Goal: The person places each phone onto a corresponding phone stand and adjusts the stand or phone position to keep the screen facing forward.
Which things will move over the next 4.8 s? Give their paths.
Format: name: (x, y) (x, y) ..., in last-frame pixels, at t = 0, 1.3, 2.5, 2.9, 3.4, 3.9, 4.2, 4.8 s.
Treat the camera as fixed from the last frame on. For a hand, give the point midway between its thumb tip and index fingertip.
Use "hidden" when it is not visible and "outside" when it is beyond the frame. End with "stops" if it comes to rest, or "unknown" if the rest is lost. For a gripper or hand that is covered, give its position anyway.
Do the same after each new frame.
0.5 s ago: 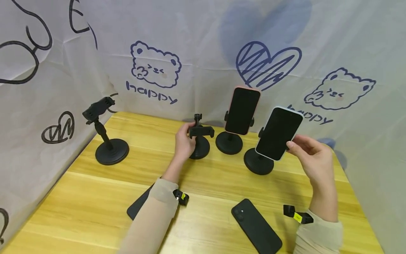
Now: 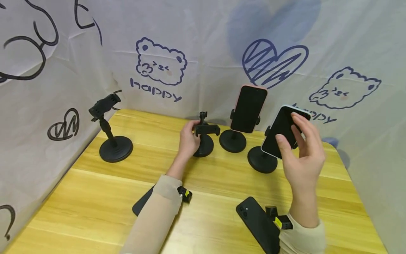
right hand: (279, 126) (212, 127) (212, 130) (215, 130) (231, 140) (239, 169) (243, 188) (244, 210)

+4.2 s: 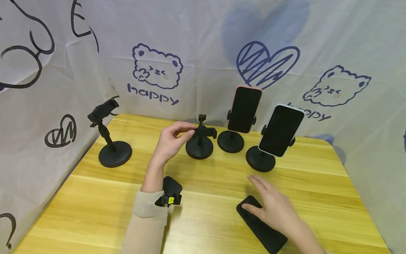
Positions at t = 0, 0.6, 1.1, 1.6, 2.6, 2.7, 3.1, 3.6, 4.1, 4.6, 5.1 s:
black phone with dark camera lenses: (261, 225) (258, 224) (258, 223) (253, 207) (232, 153) (231, 150) (229, 139) (229, 137) (223, 141) (220, 138) (217, 131)
left hand: (194, 130) (194, 130) (193, 130) (193, 130) (194, 130) (194, 130) (194, 129) (198, 121) (211, 130) (206, 128) (200, 124)
right hand: (241, 187) (244, 209) (245, 209) (242, 195) (224, 150) (223, 147) (221, 136) (222, 136) (215, 140) (213, 140) (220, 135)

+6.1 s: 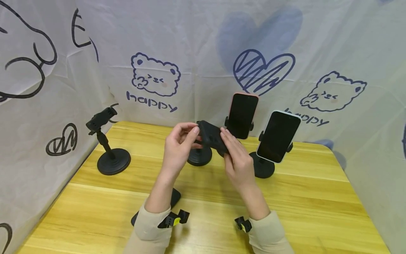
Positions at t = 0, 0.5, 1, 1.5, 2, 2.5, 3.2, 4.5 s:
black phone stand with top knob: (200, 152) (200, 152) (200, 152) (200, 152) (200, 152) (200, 152) (191, 151) (193, 152)
black phone with dark camera lenses: (215, 138) (221, 138) (226, 138) (225, 140) (227, 139) (231, 123) (217, 113) (213, 118)
left hand: (198, 128) (206, 133) (211, 139) (210, 137) (208, 132) (186, 126) (194, 137) (194, 137)
right hand: (221, 140) (222, 143) (225, 140) (224, 141) (227, 141) (230, 127) (219, 115) (212, 123)

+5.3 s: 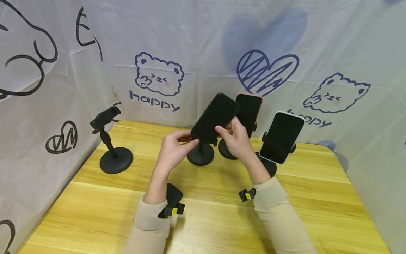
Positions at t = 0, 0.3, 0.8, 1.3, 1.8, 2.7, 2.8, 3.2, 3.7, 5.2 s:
black phone with dark camera lenses: (215, 118) (215, 118) (215, 118) (214, 118) (212, 120) (208, 120) (207, 120) (205, 121) (204, 120) (203, 129)
right hand: (216, 124) (216, 125) (216, 126) (215, 125) (218, 130) (215, 129) (212, 128) (208, 126) (210, 111) (208, 120)

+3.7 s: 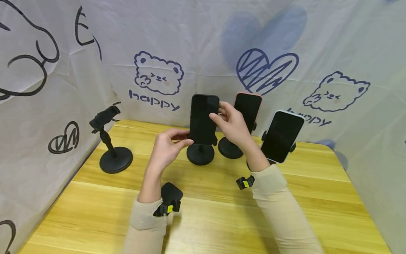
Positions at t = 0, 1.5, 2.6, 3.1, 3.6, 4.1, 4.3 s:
black phone stand with top knob: (201, 150) (201, 157) stops
black phone with dark camera lenses: (204, 119) (203, 128) stops
left hand: (191, 136) (191, 137) (191, 136) (191, 136) (191, 136) (191, 136) (183, 130)
right hand: (210, 110) (207, 119) (211, 119) (213, 129) (212, 137) stops

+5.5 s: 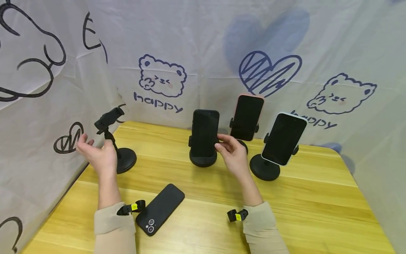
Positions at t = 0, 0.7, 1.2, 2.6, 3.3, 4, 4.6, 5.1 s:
black phone stand with wide clamp: (112, 140) (112, 141) (113, 141) (157, 145) (169, 149) stops
left hand: (100, 137) (113, 137) (115, 136) (157, 137) (169, 141) stops
right hand: (215, 140) (215, 139) (215, 140) (215, 140) (216, 138) (198, 131) (176, 127) (175, 128)

